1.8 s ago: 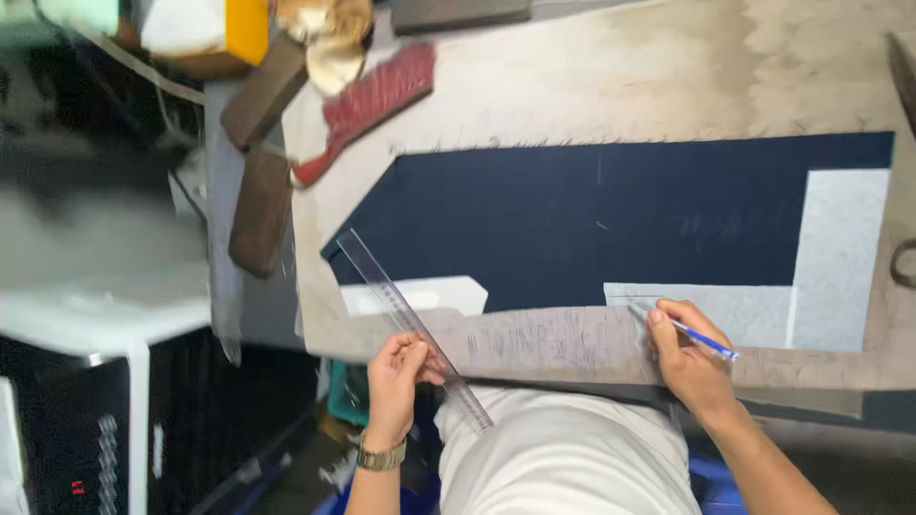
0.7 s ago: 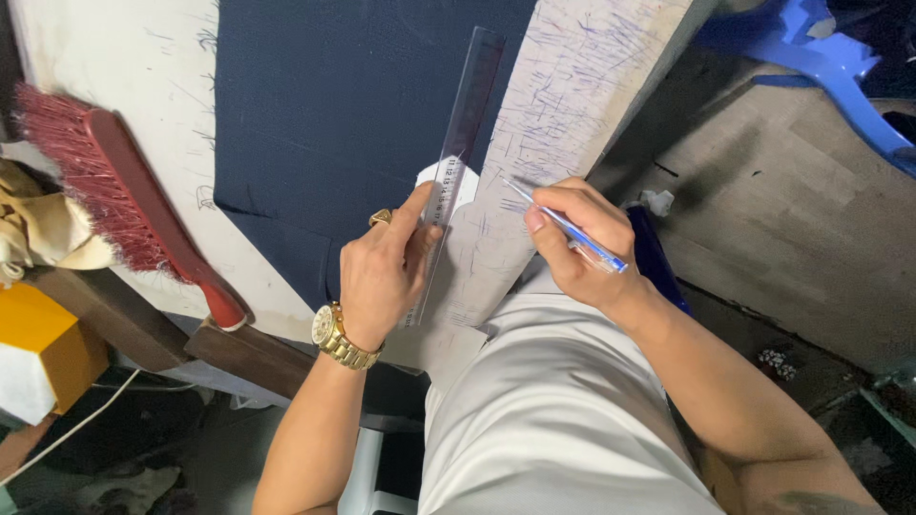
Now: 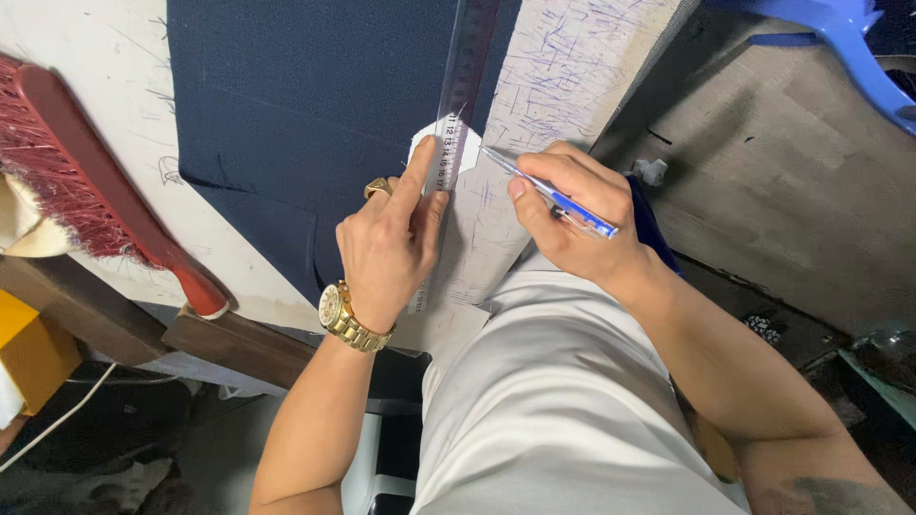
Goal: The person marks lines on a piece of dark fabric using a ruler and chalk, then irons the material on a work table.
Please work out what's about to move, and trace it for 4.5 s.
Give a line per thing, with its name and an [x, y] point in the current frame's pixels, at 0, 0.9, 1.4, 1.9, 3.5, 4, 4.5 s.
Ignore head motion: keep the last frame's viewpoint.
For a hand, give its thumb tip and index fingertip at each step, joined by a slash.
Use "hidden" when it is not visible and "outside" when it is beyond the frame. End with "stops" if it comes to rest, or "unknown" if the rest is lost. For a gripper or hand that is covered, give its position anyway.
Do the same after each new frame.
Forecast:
clear plastic ruler: [451, 143] [446, 150] [442, 152] [444, 151] hidden hidden [376, 297]
blue ballpoint pen: [551, 193] [530, 181] [486, 223] [515, 164] [425, 56] outside outside
right hand: [517, 174]/[517, 174] [508, 164]/[506, 159] [467, 205]/[464, 201] [490, 150]/[491, 148] [377, 71]/[386, 63] outside outside

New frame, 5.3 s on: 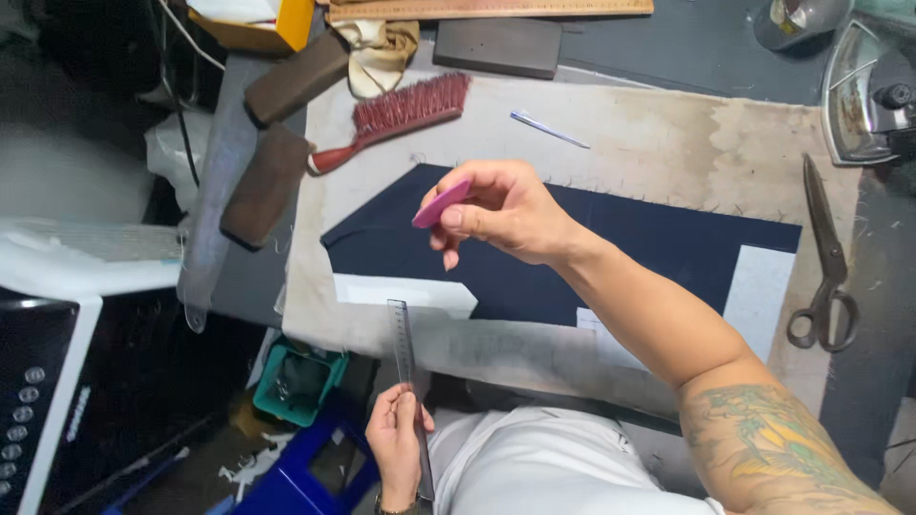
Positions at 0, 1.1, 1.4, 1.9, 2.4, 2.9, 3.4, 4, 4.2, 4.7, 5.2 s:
clear plastic ruler: [409, 393] [485, 434] [498, 374] [526, 354] [525, 356] [548, 345] stops
pink tailor's chalk: [442, 203] [552, 363] [566, 308] [612, 320] [612, 319] [599, 270] [587, 282] [584, 287] [582, 290] [580, 291] [574, 294]
left hand: [408, 392]/[411, 387] [486, 429]/[484, 422] [500, 392]/[485, 380] [529, 373]/[516, 357] [529, 375]/[514, 356] [550, 367]/[538, 351] stops
right hand: [444, 217]/[432, 209] [548, 367]/[538, 361] [566, 320]/[560, 320] [612, 328]/[607, 331] [616, 326]/[609, 329] [594, 282]/[589, 276] [588, 291]/[585, 276] [587, 296]/[583, 279] [585, 298]/[582, 283] [583, 298]/[579, 285] [579, 299]/[574, 289]

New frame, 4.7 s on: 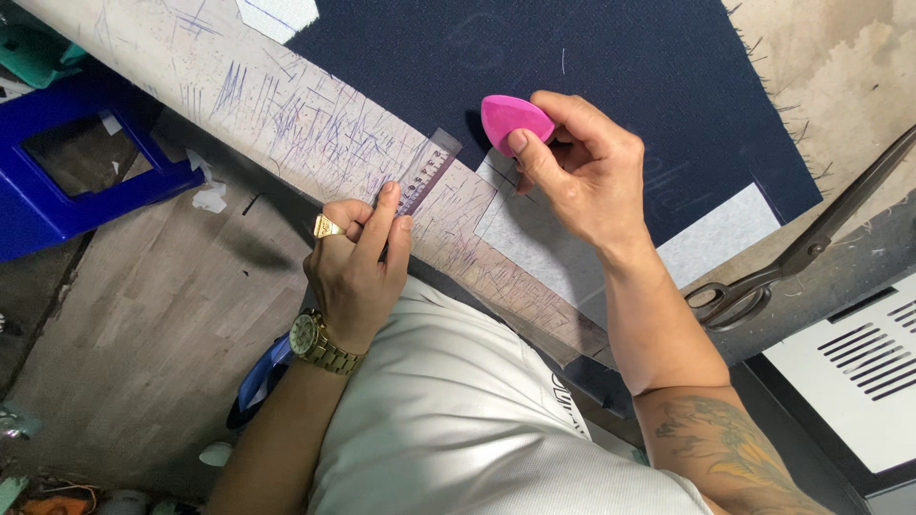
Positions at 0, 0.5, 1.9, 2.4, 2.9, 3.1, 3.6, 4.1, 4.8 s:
clear plastic ruler: [421, 180] [419, 179] [396, 162] [396, 159] [397, 159] [397, 159] [397, 158] [374, 143] [371, 143]
pink tailor's chalk: [515, 123] [504, 123] [501, 98] [483, 98] [476, 100] [464, 101] [436, 103] [485, 89] [464, 84]
left hand: [402, 212]/[392, 185] [401, 212]/[390, 184] [380, 200]/[368, 165] [378, 197]/[369, 164] [377, 198]/[369, 165] [378, 198]/[369, 166] [378, 197]/[370, 165] [357, 183]/[343, 148] [355, 184]/[343, 151]
right hand: [513, 138]/[522, 110] [505, 135]/[508, 112] [507, 110]/[515, 70] [490, 111]/[496, 70] [483, 110]/[488, 68] [470, 111]/[470, 73] [449, 115]/[436, 86] [492, 100]/[495, 62] [473, 93]/[475, 54]

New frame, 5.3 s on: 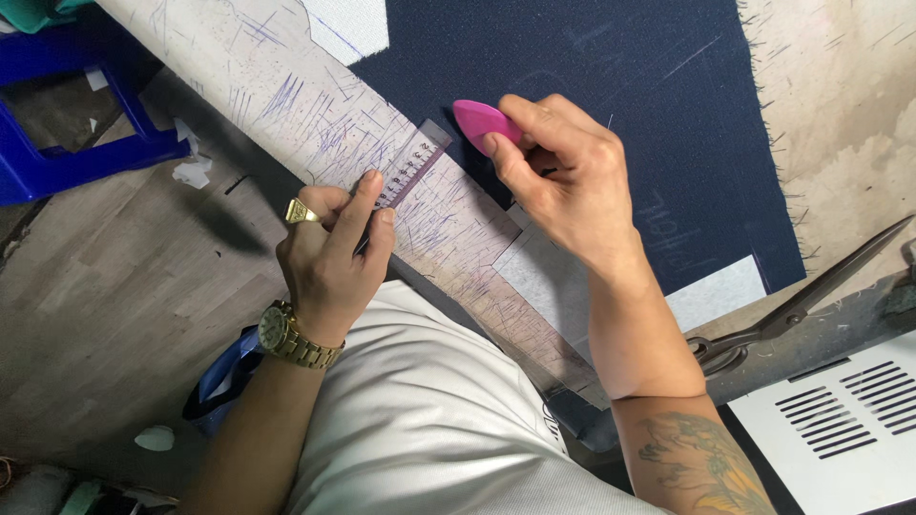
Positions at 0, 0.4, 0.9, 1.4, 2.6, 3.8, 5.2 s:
clear plastic ruler: [406, 170] [407, 169] [381, 148] [382, 148] [361, 138] [355, 127] [335, 115]
pink tailor's chalk: [485, 126] [457, 117] [502, 119] [498, 105] [475, 112] [441, 67] [439, 50]
left hand: [381, 206]/[375, 178] [382, 205]/[376, 177] [357, 186]/[352, 157] [357, 188]/[349, 157] [341, 178]/[331, 147] [332, 169]/[321, 134] [314, 151]/[298, 116]
right hand: [491, 136]/[492, 114] [465, 135]/[460, 109] [506, 128]/[508, 110] [499, 115]/[502, 93] [481, 122]/[478, 97] [447, 79]/[444, 60] [443, 63]/[442, 37]

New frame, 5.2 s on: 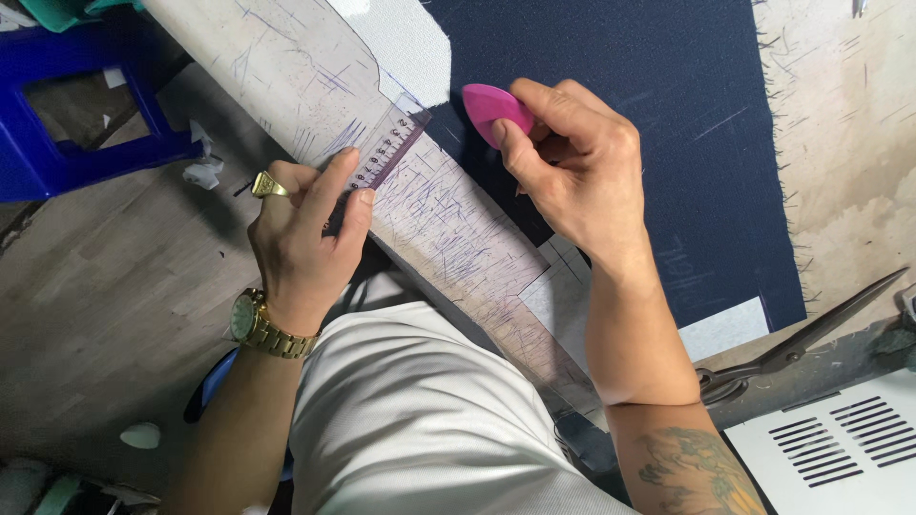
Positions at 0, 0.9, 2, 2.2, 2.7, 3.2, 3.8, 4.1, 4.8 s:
clear plastic ruler: [384, 154] [379, 150] [349, 180] [469, 112] outside outside outside outside outside
pink tailor's chalk: [495, 112] [428, 84] [445, 376] [478, 369] [517, 324] [442, 238] hidden hidden hidden
left hand: [359, 186]/[351, 156] [359, 187]/[350, 158] [305, 274]/[307, 239] [379, 200]/[399, 165] outside outside unknown
right hand: [498, 124]/[499, 101] [437, 104]/[428, 67] [444, 391]/[446, 358] [476, 382]/[483, 349] [513, 338]/[530, 310] [429, 255]/[464, 218] outside [384, 267]/[329, 256] [297, 318]/[297, 310]

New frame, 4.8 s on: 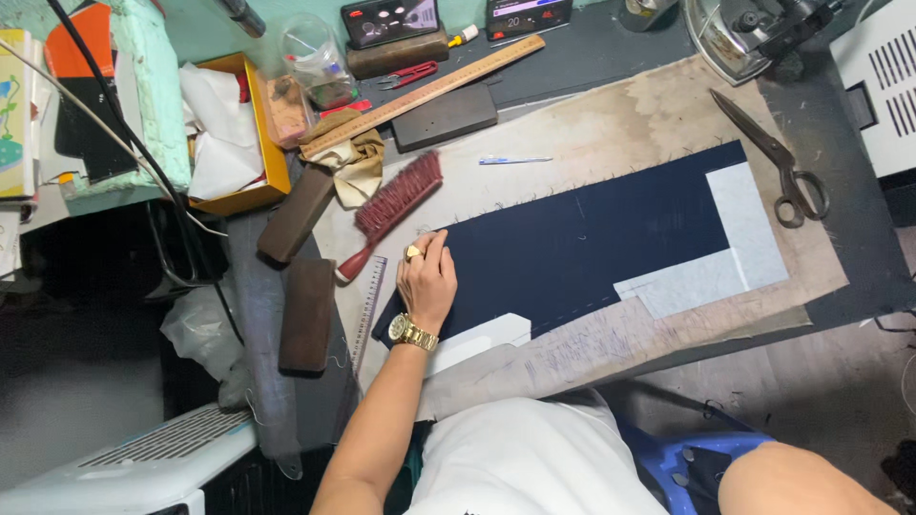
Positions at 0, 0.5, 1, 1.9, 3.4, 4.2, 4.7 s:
large tailor's scissors: [777, 160] [777, 160] [797, 152] [840, 176] stops
left hand: [446, 246]/[449, 230] [598, 234]/[592, 229] [541, 327]/[546, 328] [417, 330]/[398, 321] [395, 332]/[370, 333] stops
right hand: [652, 484]/[647, 483] outside/[905, 347] [806, 185]/[809, 181] [793, 228]/[802, 223] [769, 230]/[775, 232] stops

